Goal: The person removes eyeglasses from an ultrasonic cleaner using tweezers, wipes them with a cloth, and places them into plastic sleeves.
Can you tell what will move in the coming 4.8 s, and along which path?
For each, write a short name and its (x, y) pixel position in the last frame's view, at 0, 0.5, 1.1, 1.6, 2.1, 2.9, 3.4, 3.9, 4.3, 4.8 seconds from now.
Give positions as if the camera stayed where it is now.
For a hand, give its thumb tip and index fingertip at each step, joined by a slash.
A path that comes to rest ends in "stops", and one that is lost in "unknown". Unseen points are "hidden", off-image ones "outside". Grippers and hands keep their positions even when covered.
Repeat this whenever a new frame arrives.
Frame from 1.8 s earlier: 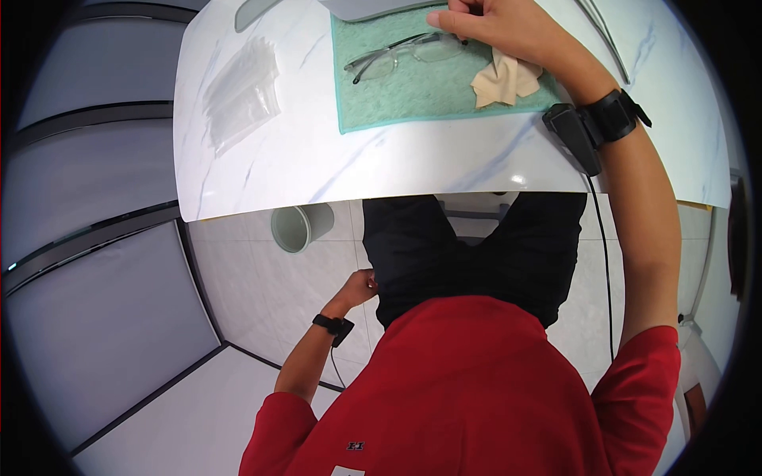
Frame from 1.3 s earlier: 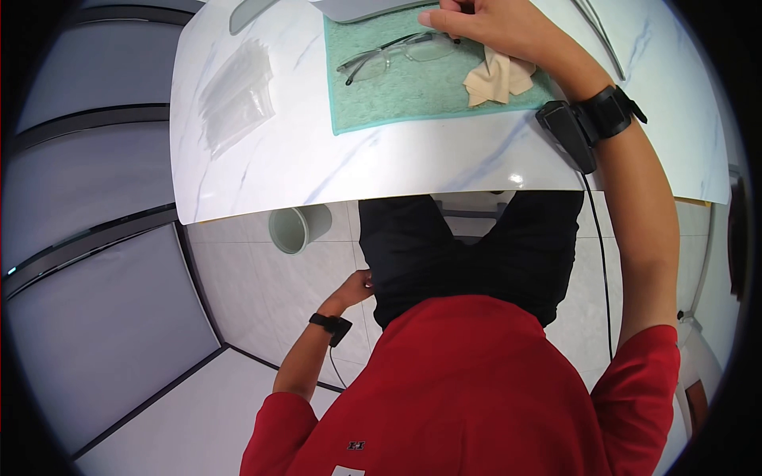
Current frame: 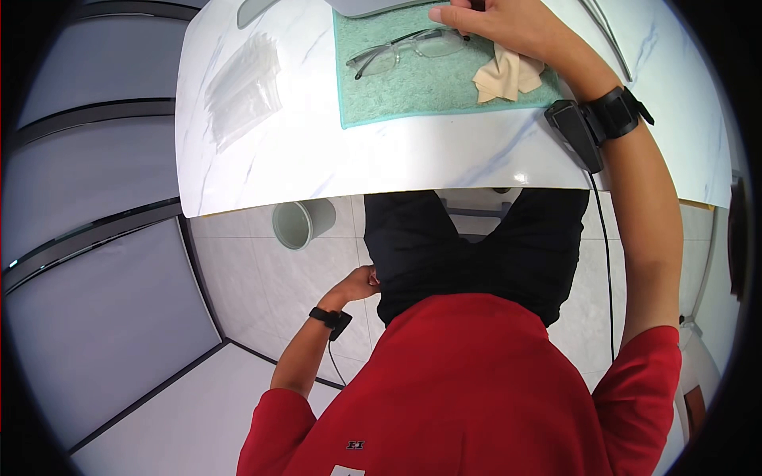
left hand: (385, 288)/(384, 281) (387, 282)/(388, 273) (384, 290)/(389, 279) (386, 283)/(388, 272) (388, 285)/(393, 268) stops
right hand: (440, 16)/(476, 30) (441, 17)/(477, 30) (441, 16)/(478, 30) (440, 15)/(477, 29) (440, 16)/(478, 29) (433, 15)/(471, 27) (429, 15)/(465, 29) (426, 13)/(459, 27) (424, 11)/(457, 25) (420, 9)/(454, 24)

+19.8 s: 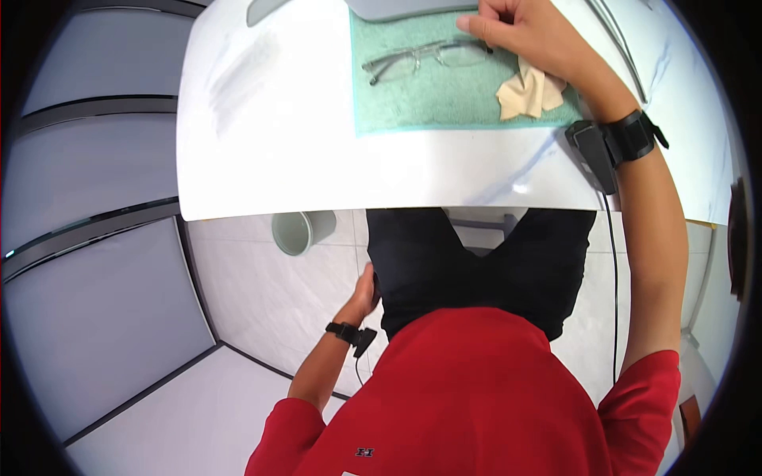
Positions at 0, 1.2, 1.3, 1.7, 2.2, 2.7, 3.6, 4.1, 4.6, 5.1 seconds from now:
left hand: (374, 260)/(390, 259) (386, 285)/(383, 265) (387, 285)/(382, 263) (391, 288)/(389, 261) (386, 289)/(385, 266) (469, 377)/(461, 379) outside outside outside outside

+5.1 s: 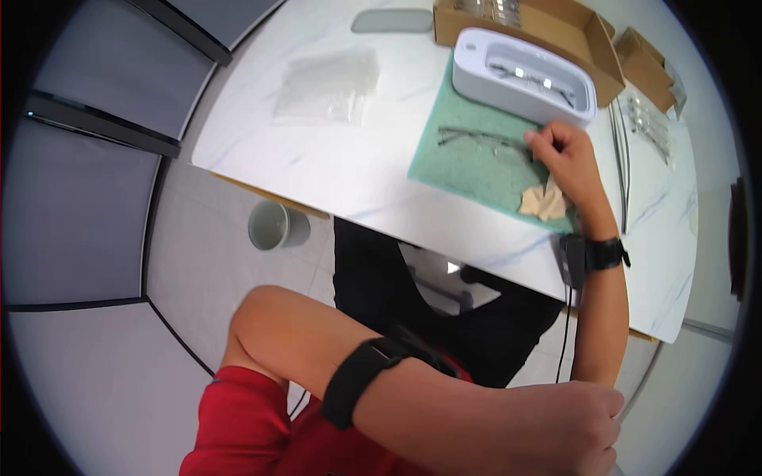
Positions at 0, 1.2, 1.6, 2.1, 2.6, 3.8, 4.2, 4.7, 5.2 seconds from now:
rimless eyeglasses with black temples: (487, 142) (487, 142) (487, 142) (487, 142) (488, 145) (489, 148) (473, 150) (464, 149) (461, 164)
clear plastic sleeve: hidden hidden hidden (344, 75) (345, 81) (341, 99) (359, 100) (400, 95) (414, 106)
left hand: outside/(535, 472) (514, 296)/(508, 281) (512, 242)/(498, 227) (356, 101)/(333, 100) (356, 111)/(331, 112) (322, 118)/(315, 121) (337, 135)/(332, 132) (386, 145)/(386, 121) (396, 153)/(395, 130)
right hand: (527, 137)/(545, 158) (547, 129)/(564, 148) (550, 129)/(561, 139) (531, 144)/(533, 128) (525, 152)/(530, 146) (521, 165)/(522, 147) (512, 176)/(508, 149) (500, 177)/(497, 151) (493, 189)/(497, 162)

